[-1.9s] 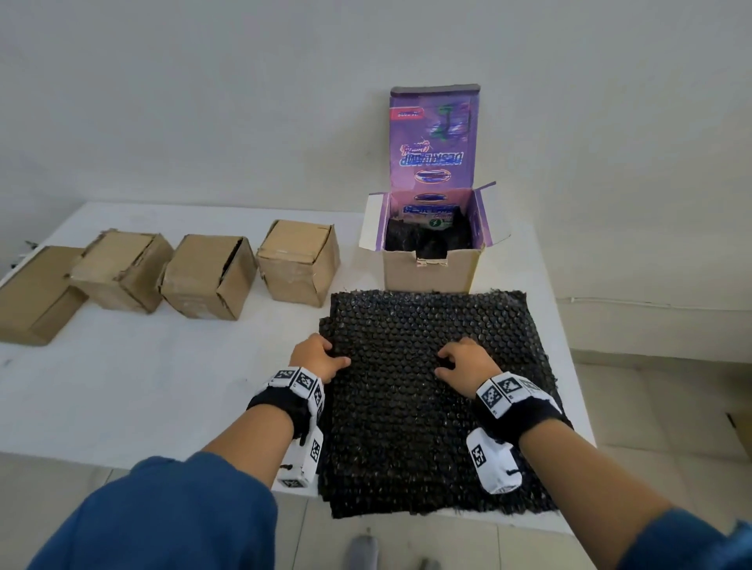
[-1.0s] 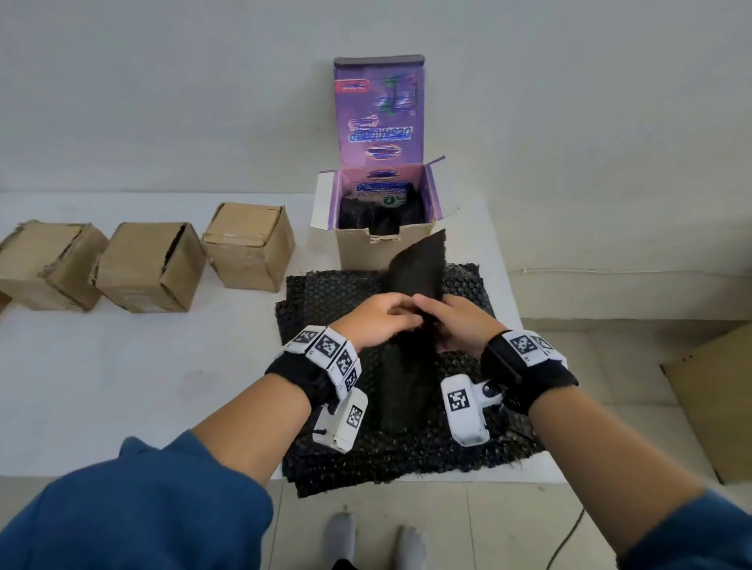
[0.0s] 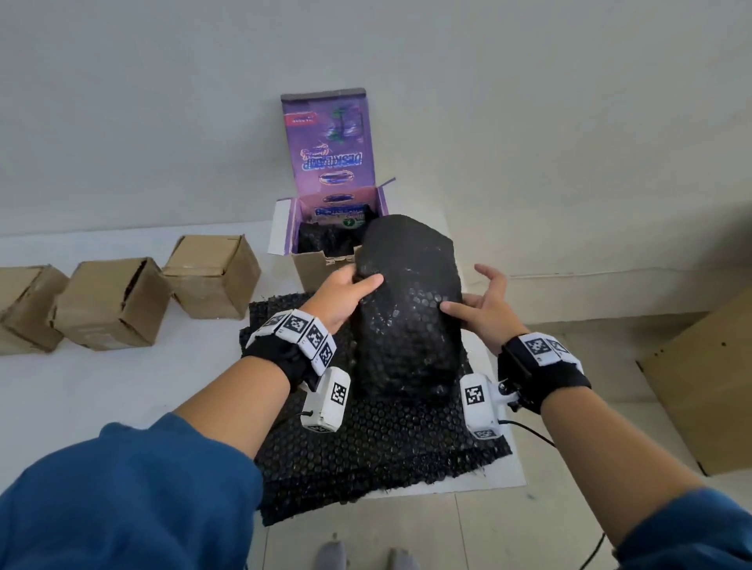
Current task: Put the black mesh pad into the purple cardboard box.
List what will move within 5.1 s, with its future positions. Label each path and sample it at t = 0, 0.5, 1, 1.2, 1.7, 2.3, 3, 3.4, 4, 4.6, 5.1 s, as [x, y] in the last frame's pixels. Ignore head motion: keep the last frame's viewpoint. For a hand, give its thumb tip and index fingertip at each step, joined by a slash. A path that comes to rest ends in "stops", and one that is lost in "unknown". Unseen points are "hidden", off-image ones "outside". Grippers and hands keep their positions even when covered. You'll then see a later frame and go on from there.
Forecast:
black mesh pad: [407, 311] [358, 252] [343, 201] [341, 204] [353, 232] [355, 238] [340, 234] stops
black mesh pad: [374, 405] [374, 405] [374, 405] [374, 405] [374, 405] [374, 405] [374, 405] [374, 405] [396, 366] [421, 365] [416, 335]
left hand: [381, 277]/[378, 265] [337, 248]/[320, 203] [314, 187]/[279, 161] [320, 194]/[304, 168] [346, 252]/[357, 211] [347, 240]/[351, 223] [279, 369]/[271, 359] [286, 366]/[266, 366] [381, 319]/[395, 332] [391, 345]/[364, 335] [388, 306]/[398, 300]
right hand: [442, 304]/[469, 272] [390, 243]/[399, 234] [367, 166]/[392, 153] [358, 191]/[376, 168] [357, 209]/[366, 198] [382, 224]/[382, 202] [375, 357]/[379, 352] [376, 361]/[380, 356] [390, 325]/[393, 339] [463, 351]/[459, 339] [445, 333]/[472, 290]

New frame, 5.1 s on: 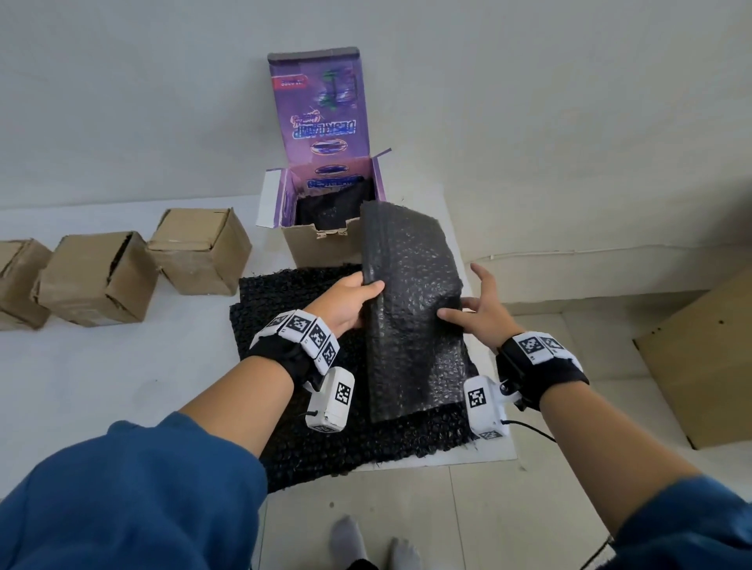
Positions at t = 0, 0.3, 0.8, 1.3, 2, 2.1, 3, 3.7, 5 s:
black mesh pad: [411, 311] [402, 289] [346, 206] [338, 193] [353, 217] [354, 219] [334, 205] stops
black mesh pad: [355, 370] [355, 370] [355, 370] [355, 370] [355, 370] [355, 370] [355, 370] [365, 355] [408, 315]
left hand: [381, 281]/[391, 275] [376, 272]/[331, 213] [291, 171]/[285, 165] [310, 180]/[301, 160] [334, 239]/[357, 205] [331, 242]/[357, 209] [261, 333]/[255, 324] [290, 336]/[277, 347] [375, 310]/[368, 261]
right hand: [440, 309]/[469, 265] [438, 269]/[430, 228] [363, 166]/[378, 168] [351, 181]/[367, 147] [376, 193]/[386, 174] [378, 194]/[387, 176] [372, 324]/[383, 308] [365, 346]/[385, 337] [438, 317]/[442, 262]

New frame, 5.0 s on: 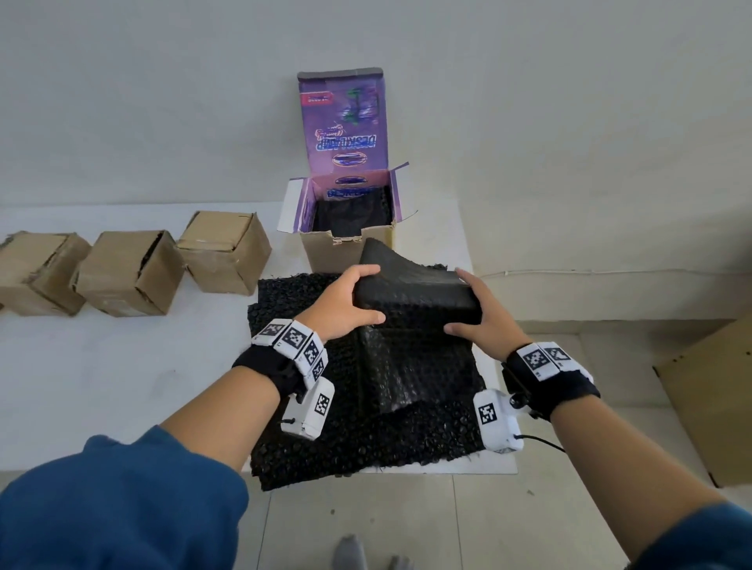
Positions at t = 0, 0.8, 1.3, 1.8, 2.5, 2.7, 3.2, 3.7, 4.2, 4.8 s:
black mesh pad: [417, 323] [354, 222] [355, 206] [356, 215] [356, 220] [344, 216] [348, 211] stops
black mesh pad: [364, 388] [364, 388] [364, 388] [364, 388] [364, 388] [364, 388] [364, 388] [364, 388] [380, 345] [422, 365]
left hand: [383, 315]/[380, 268] [301, 193]/[274, 176] [309, 206]/[310, 190] [308, 209]/[312, 193] [307, 211]/[312, 197] [299, 219]/[299, 198] [271, 352]/[256, 354] [279, 380]/[258, 395] [371, 322]/[379, 327] [397, 352]/[363, 327]
right hand: [444, 325]/[451, 273] [371, 205]/[406, 170] [364, 186]/[385, 163] [322, 220]/[329, 190] [321, 236]/[326, 222] [329, 216]/[334, 209] [371, 345]/[377, 336] [364, 381]/[377, 351] [375, 309]/[375, 322] [458, 363]/[462, 324]

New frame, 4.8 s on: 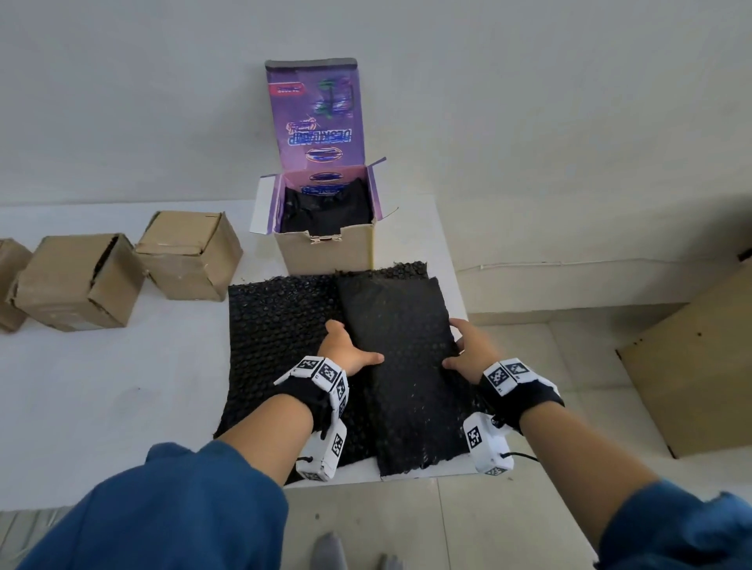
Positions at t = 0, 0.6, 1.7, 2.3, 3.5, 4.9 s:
black mesh pad: [405, 364] [398, 341] [341, 190] [345, 211] [325, 200] [325, 200]
left hand: [382, 354]/[345, 330] [359, 283]/[366, 284] [291, 169]/[271, 141] [347, 223]/[359, 191] [245, 333]/[240, 327] [248, 366]/[227, 350]
right hand: [444, 363]/[446, 322] [428, 321]/[456, 267] [353, 173]/[379, 140] [377, 197]/[381, 185] [360, 320]/[369, 307] [319, 321]/[316, 325]

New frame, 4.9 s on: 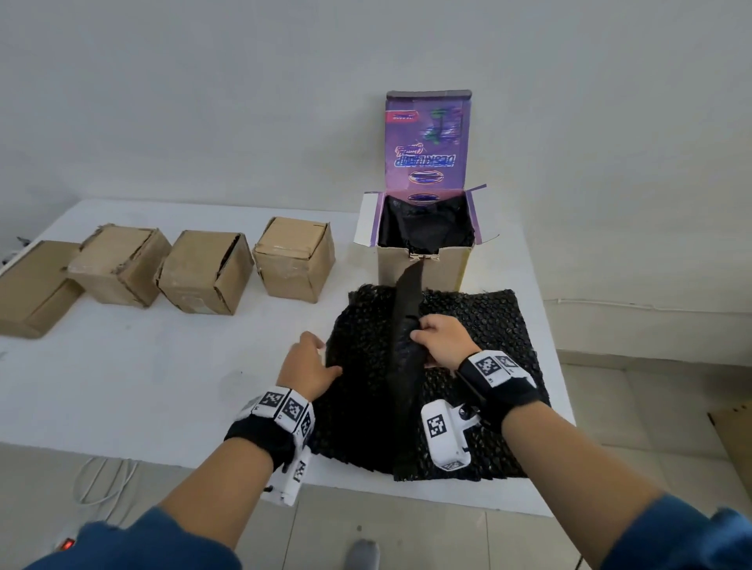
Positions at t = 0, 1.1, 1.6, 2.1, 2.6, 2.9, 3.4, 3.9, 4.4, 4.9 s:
black mesh pad: [411, 370] [489, 384] [477, 326] [446, 273] [436, 218] [427, 210] [422, 222] [420, 230] [420, 230] [415, 220]
left hand: [341, 367]/[323, 349] [481, 354]/[469, 343] [475, 286]/[467, 272] [425, 242]/[412, 221] [395, 199]/[370, 172] [404, 198]/[383, 174] [412, 231]/[411, 186] [403, 219]/[404, 199] [388, 225]/[390, 206] [366, 229]/[360, 204]
right hand: [413, 335]/[412, 339] [550, 380]/[547, 365] [532, 326]/[567, 285] [501, 281]/[508, 254] [475, 159]/[495, 158] [456, 212]/[481, 185] [418, 232]/[430, 185] [410, 239]/[418, 201] [410, 258]/[406, 215] [428, 228]/[429, 211]

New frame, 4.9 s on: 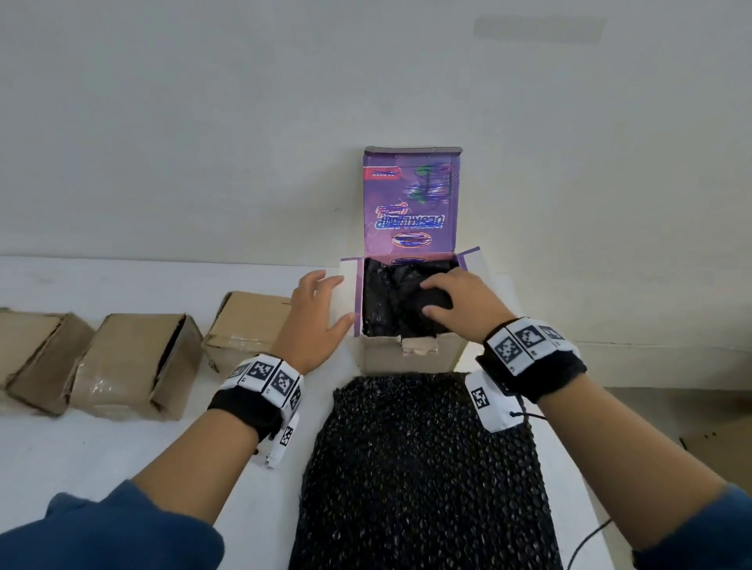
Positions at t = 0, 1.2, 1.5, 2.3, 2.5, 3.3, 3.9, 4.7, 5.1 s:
black mesh pad: [405, 297] [429, 306] [429, 306] [429, 306] [429, 306] [429, 306] hidden hidden hidden
black mesh pad: [421, 470] [458, 483] [464, 485] [475, 477] [478, 451] [433, 333] [415, 270] [414, 308] [415, 308]
left hand: [349, 314]/[338, 281] [484, 502]/[481, 494] [478, 500]/[476, 482] [471, 485]/[481, 460] [482, 472]/[493, 432] [414, 331]/[406, 316] [380, 263]/[352, 223] [371, 297]/[372, 278] [371, 299]/[373, 279]
right hand: [423, 312]/[421, 287] [502, 460]/[479, 485] [515, 486]/[538, 496] [540, 490]/[552, 473] [550, 497]/[576, 419] [504, 358]/[503, 319] [443, 276]/[480, 229] [381, 328]/[384, 279] [391, 339]/[392, 291]

